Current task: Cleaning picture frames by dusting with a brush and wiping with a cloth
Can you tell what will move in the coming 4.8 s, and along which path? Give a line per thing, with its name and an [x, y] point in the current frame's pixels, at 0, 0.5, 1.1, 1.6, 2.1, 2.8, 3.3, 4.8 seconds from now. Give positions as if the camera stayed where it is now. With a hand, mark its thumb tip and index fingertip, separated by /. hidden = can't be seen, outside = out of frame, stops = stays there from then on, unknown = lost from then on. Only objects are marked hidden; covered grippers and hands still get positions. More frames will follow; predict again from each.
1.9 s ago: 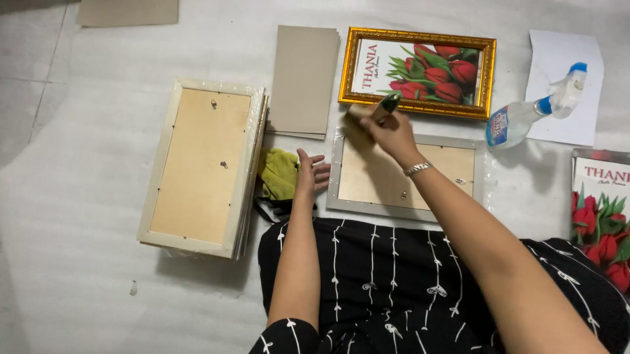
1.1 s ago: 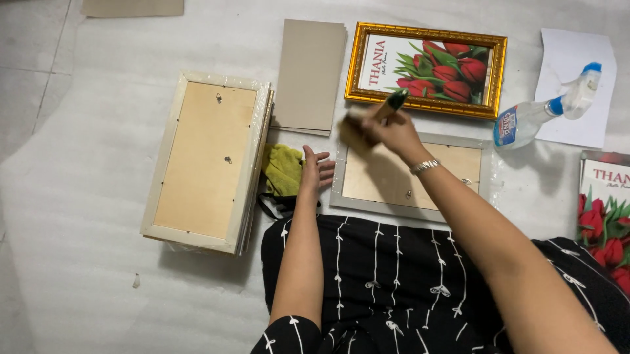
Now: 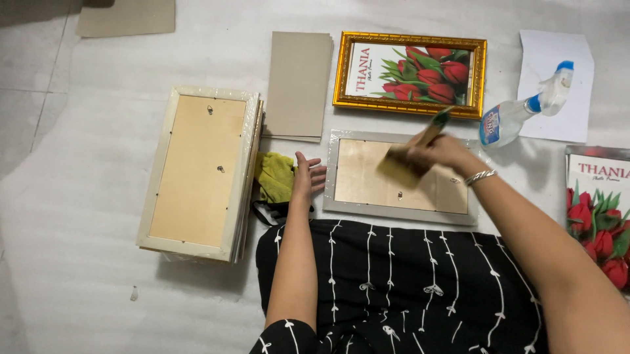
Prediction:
wide paintbrush with green-tipped wooden handle: [413, 152] [424, 190] [444, 176] [479, 120] [465, 179] [426, 194] [410, 151] [350, 182]
right hand: [407, 153]/[417, 149] [422, 190]/[417, 183] [435, 174]/[442, 173] [475, 128]/[479, 115] [462, 179]/[459, 173] [423, 198]/[418, 190] [403, 151]/[410, 143] [347, 188]/[349, 180]

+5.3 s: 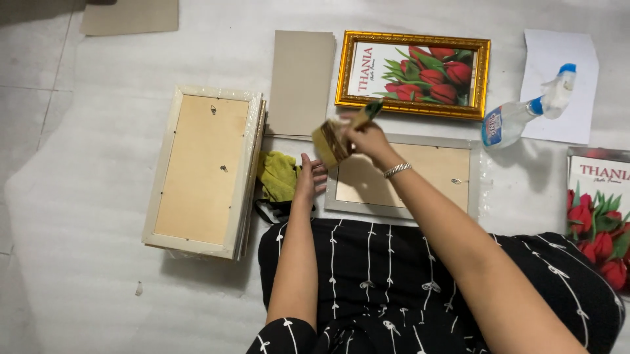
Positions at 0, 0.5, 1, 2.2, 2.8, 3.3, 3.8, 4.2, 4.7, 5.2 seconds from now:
wide paintbrush with green-tipped wooden handle: [345, 135] [467, 145] [409, 163] [361, 166] [495, 174] [337, 150] [470, 164] [441, 205] [420, 179] [446, 127]
left hand: [302, 152]/[322, 162] [311, 164]/[317, 168] [315, 200]/[310, 189] [316, 171]/[303, 164] [331, 179]/[301, 163] stops
right hand: [335, 130]/[343, 123] [468, 142]/[474, 138] [400, 163]/[410, 153] [356, 166]/[362, 151] [487, 171]/[504, 165] [331, 148]/[336, 137] [474, 164]/[484, 155] [441, 202]/[439, 189] [415, 175]/[417, 170] [436, 130]/[451, 125]

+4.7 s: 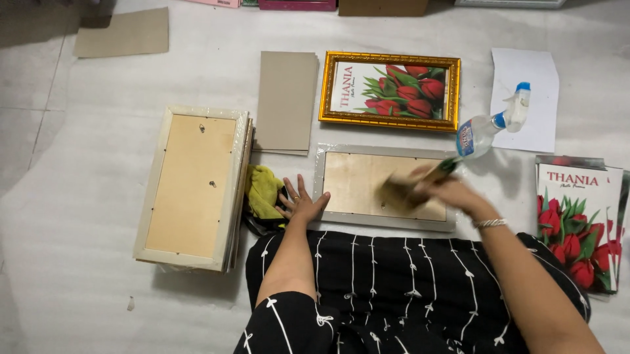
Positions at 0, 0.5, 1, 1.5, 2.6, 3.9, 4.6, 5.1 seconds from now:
wide paintbrush with green-tipped wooden handle: [414, 187] [437, 138] [387, 163] [362, 189] [337, 151] [334, 178] [442, 198] [335, 191]
left hand: [329, 192]/[299, 175] [330, 192]/[299, 175] [329, 191]/[299, 174] [318, 185]/[301, 177] [314, 182]/[302, 176] [311, 180]/[300, 175] stops
right hand: [409, 183]/[412, 178] [429, 141]/[442, 135] [393, 165]/[392, 163] [359, 186]/[359, 179] [330, 152]/[337, 147] [326, 180]/[333, 174] [437, 200]/[444, 198] [324, 194]/[330, 185]

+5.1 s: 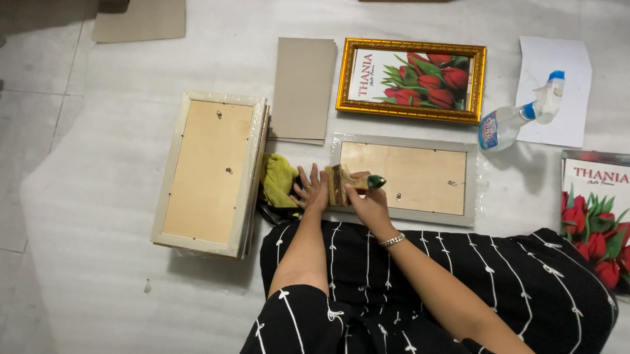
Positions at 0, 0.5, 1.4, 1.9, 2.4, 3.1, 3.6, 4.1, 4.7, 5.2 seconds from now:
wide paintbrush with green-tipped wooden handle: [351, 184] [434, 202] [477, 141] [469, 134] [416, 145] [390, 116] [365, 138] [354, 183] [366, 137] [515, 171]
left hand: [324, 171]/[314, 165] [329, 172]/[314, 167] [345, 187]/[312, 166] [346, 186]/[313, 166] [346, 185]/[314, 165] [330, 173]/[314, 167] [326, 170]/[314, 165] [327, 169]/[315, 165] [329, 170]/[314, 165] [331, 176]/[314, 168]
right hand: [341, 187]/[346, 177] [430, 203]/[440, 204] [479, 145]/[478, 135] [460, 134]/[470, 129] [422, 144]/[426, 153] [384, 119]/[391, 108] [360, 137]/[364, 131] [349, 177]/[352, 170] [365, 131]/[373, 127] [512, 164]/[517, 172]

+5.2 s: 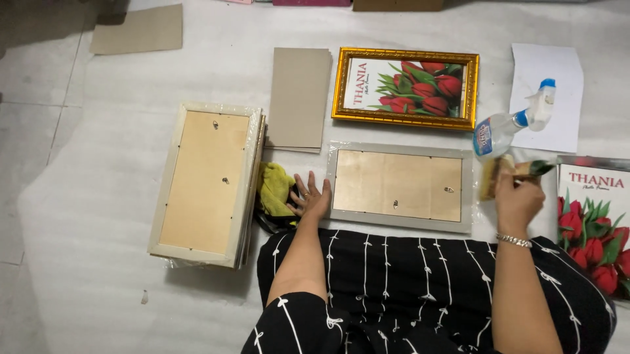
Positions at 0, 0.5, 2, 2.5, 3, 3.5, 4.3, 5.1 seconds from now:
wide paintbrush with green-tipped wooden handle: [509, 174] [372, 179] [350, 192] [433, 206] [453, 212] [353, 201] [505, 196] [344, 162]
right hand: [506, 167]/[511, 175] [369, 187]/[368, 175] [345, 193]/[349, 185] [430, 209]/[436, 201] [446, 217]/[454, 210] [344, 204]/[349, 195] [499, 204]/[506, 202] [336, 165]/[341, 154]

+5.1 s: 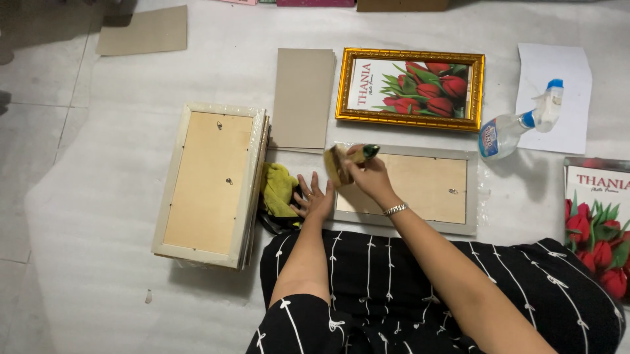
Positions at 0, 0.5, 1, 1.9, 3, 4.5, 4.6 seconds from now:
wide paintbrush with green-tipped wooden handle: [348, 161] [450, 160] [439, 184] [467, 197] [393, 207] [419, 201] [418, 202]
left hand: [330, 180]/[314, 174] [333, 179]/[314, 174] [330, 179]/[313, 174] [327, 179]/[313, 173] [323, 178]/[313, 172] [422, 217]/[422, 191] [421, 218]/[420, 192]
right hand: [340, 164]/[345, 154] [450, 161]/[458, 156] [430, 189]/[438, 176] [466, 200]/[473, 190] [383, 207]/[395, 204] [418, 216]/[417, 205] [413, 215]/[415, 208]

